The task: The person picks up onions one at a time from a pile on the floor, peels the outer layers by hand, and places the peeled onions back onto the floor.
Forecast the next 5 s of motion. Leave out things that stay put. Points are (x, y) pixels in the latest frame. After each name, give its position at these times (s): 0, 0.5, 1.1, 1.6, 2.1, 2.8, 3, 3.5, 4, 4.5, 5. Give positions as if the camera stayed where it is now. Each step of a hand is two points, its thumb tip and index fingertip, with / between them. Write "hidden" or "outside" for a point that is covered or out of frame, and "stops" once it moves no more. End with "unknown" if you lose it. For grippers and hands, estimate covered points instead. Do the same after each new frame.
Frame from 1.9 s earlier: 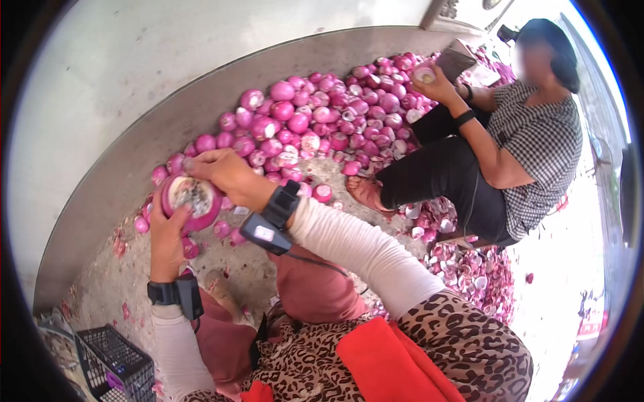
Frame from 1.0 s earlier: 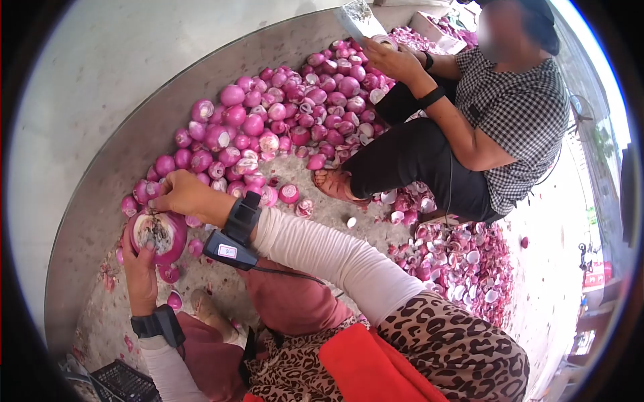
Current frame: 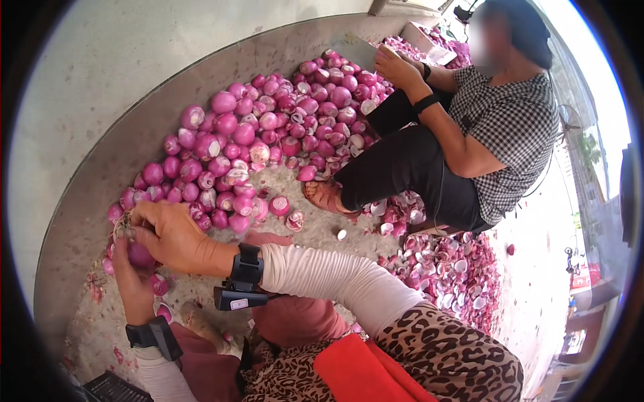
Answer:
large red onion with a moldy end: (141, 248) (152, 234) (152, 210) (206, 204) (250, 206) hidden hidden hidden hidden hidden hidden
left hand: (119, 234)/(131, 224) (117, 236)/(131, 226) (152, 239)/(148, 215) (149, 243)/(152, 231) (154, 244)/(157, 233) (166, 243)/(168, 233) (166, 242)/(168, 234) (135, 231)/(140, 219) (149, 242)/(151, 238) (158, 273)/(159, 271) (158, 264)/(156, 261)
right hand: (145, 245)/(138, 228) (138, 224)/(146, 196) (156, 178)/(148, 190) (207, 179)/(196, 185) (253, 184)/(248, 192) (279, 211)/(277, 212) (291, 221)/(290, 222) (282, 198)/(280, 200) (250, 208)/(258, 203) (231, 208)/(238, 188) (241, 185)/(227, 201)

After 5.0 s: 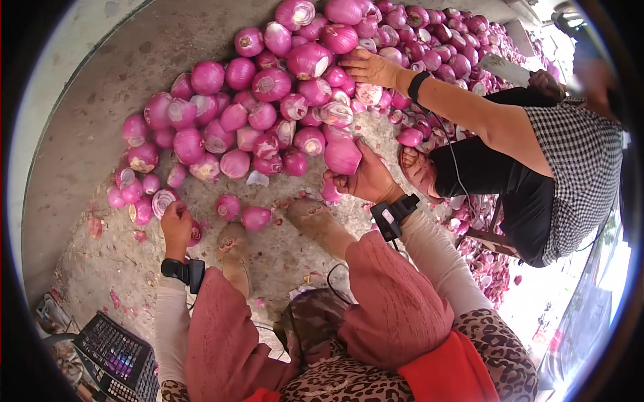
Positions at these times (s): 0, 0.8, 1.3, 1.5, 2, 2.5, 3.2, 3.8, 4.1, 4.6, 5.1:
pink onion with a pale tip: (342, 157) (336, 198) (289, 218) (296, 221) (298, 225) (390, 107) hidden hidden hidden hidden hidden
smooth purple onion: (192, 233) (180, 240) (252, 202) (259, 206) (262, 209) (384, 76) hidden hidden hidden hidden hidden
red onion with a flat cut end: (373, 166) (373, 166) (373, 166) (373, 166) (373, 166) (373, 166) (373, 166) (362, 158) (304, 184) (288, 189) (287, 187)
left hand: (188, 208)/(186, 203) (169, 224)/(169, 227) (233, 183)/(245, 183) (240, 186)/(249, 180) (242, 191)/(243, 179) (243, 222)/(240, 216) (247, 228)/(243, 211) (249, 213)/(246, 195) (290, 209)/(279, 174) (264, 191)/(266, 184) (273, 204)/(275, 207)
right hand: (359, 138)/(329, 152) (334, 170)/(324, 175) (271, 193)/(255, 190) (278, 194)/(259, 193) (276, 204)/(257, 199) (417, 79)/(382, 77) (371, 175)/(388, 152) (381, 147)/(358, 150) (318, 152)/(292, 169) (301, 164)/(278, 177) (301, 166)/(282, 163)

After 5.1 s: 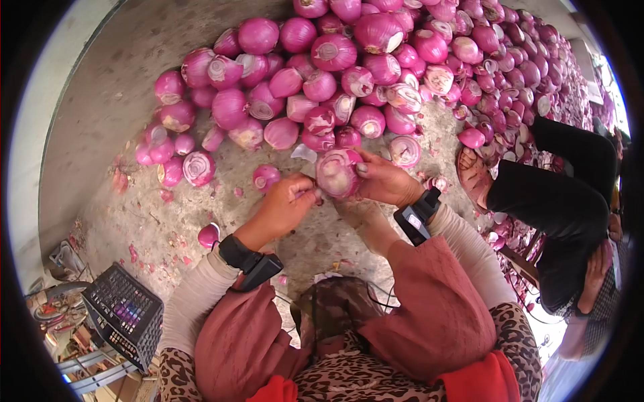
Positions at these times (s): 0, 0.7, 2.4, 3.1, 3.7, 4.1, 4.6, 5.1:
red onion with a flat cut end: (339, 173) (323, 184) hidden hidden hidden hidden hidden hidden
small dark red onion with torn skin: (319, 120) (319, 120) (319, 120) (293, 154) (307, 158) (308, 168) (308, 180) (309, 192)
left hand: (320, 191)/(321, 193) (331, 210)/(315, 161) (285, 196)/(282, 180) (285, 169)/(279, 153) (292, 174)/(287, 171) (289, 174)/(281, 174) (288, 188)/(280, 185) (277, 181)/(271, 178)
right hand: (361, 155)/(338, 145) (333, 168)/(325, 167) (396, 82)/(388, 71) (297, 175)/(289, 131) (304, 181)/(307, 132) (306, 192)/(302, 142) (311, 196)/(302, 156) (316, 205)/(298, 171)

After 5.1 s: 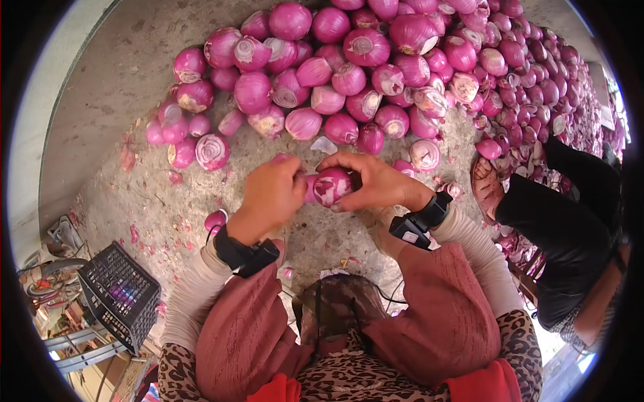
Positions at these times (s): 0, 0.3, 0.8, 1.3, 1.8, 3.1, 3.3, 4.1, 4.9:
small dark red onion with torn skin: (332, 187) (333, 181) (340, 191) (351, 193) hidden hidden hidden hidden hidden
large magenta onion with a white end: (253, 92) (253, 92) (253, 92) (253, 92) (253, 92) (237, 109) (236, 109) (333, 150) (330, 162)
left hand: (300, 172)/(294, 169) (292, 158)/(294, 160) (319, 188)/(315, 185) (296, 200)/(307, 173) (296, 196)/(304, 169) (246, 116)/(218, 91) (245, 114)/(218, 90) (322, 165)/(311, 129) (305, 158)/(303, 141)
right hand: (340, 202)/(324, 164) (346, 202)/(323, 158) (344, 211)/(327, 171) (351, 208)/(337, 180) (521, 62)/(502, 41) (354, 160)/(350, 154) (348, 165)/(344, 158) (337, 173)/(334, 126) (336, 184)/(333, 134)

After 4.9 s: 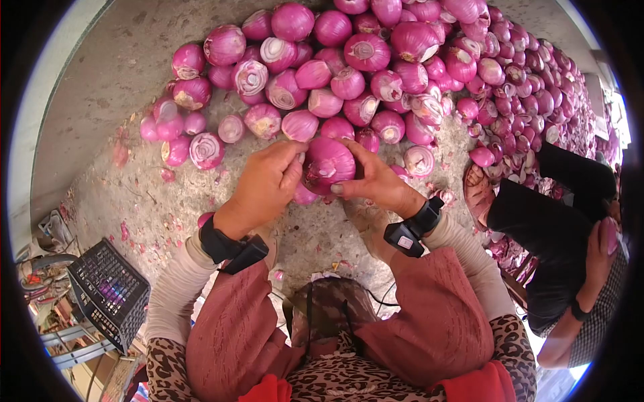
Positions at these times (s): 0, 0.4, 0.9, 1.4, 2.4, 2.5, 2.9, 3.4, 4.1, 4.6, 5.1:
large magenta onion with a white end: (328, 166) (333, 158) (321, 171) (340, 189) (406, 149) (423, 140) (523, 54) (501, 62) (468, 74) (468, 74) (464, 66)
cut red onion with exposed rings: (206, 151) (206, 151) (206, 151) (206, 151) (217, 158) (217, 158) (218, 157) (223, 160) (248, 157) stops
pale streaked onion: (427, 109) (427, 109) (427, 109) (427, 109) (427, 109) (427, 109) (427, 109) (427, 109) (427, 109) (513, 74) hidden
left hand: (303, 161)/(302, 143) (313, 158)/(301, 132) (330, 201)/(318, 132) (244, 158)/(236, 135) (224, 158)/(208, 152) (224, 159)/(207, 152) (225, 159)/(210, 146) (230, 161)/(213, 151) (254, 156)/(244, 145) (251, 157)/(242, 150) (251, 161)/(240, 149)
right hand: (333, 188)/(331, 138) (353, 181)/(336, 134) (340, 196)/(328, 134) (340, 192)/(328, 166) (434, 131)/(402, 129) (455, 123)/(419, 120) (510, 92)/(492, 84) (436, 134)/(452, 122) (417, 118)/(440, 94) (527, 97)/(512, 83) (444, 71)/(480, 56)

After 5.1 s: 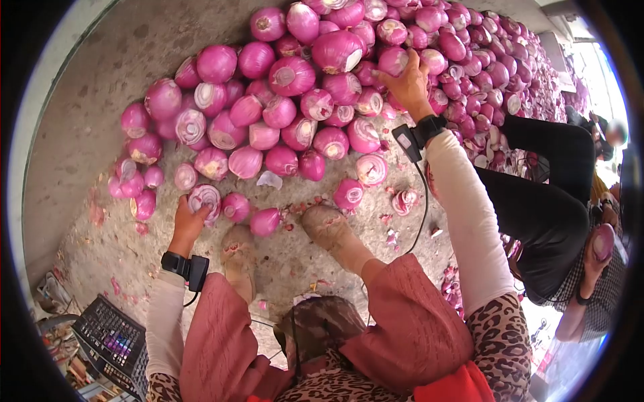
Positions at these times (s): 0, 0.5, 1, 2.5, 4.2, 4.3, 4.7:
large magenta onion with a white end: (394, 62) (426, 52) hidden hidden hidden hidden hidden
pale pink onion with a ringed cut face: (371, 169) (371, 169) (371, 169) (371, 169) (417, 39) hidden hidden
right hand: (375, 73)/(412, 46) (449, 43)/(427, 44) (369, 140)/(385, 117) (390, 131)/(393, 119) (428, 92)/(412, 82) (392, 124)/(390, 112) (353, 210)/(355, 176)

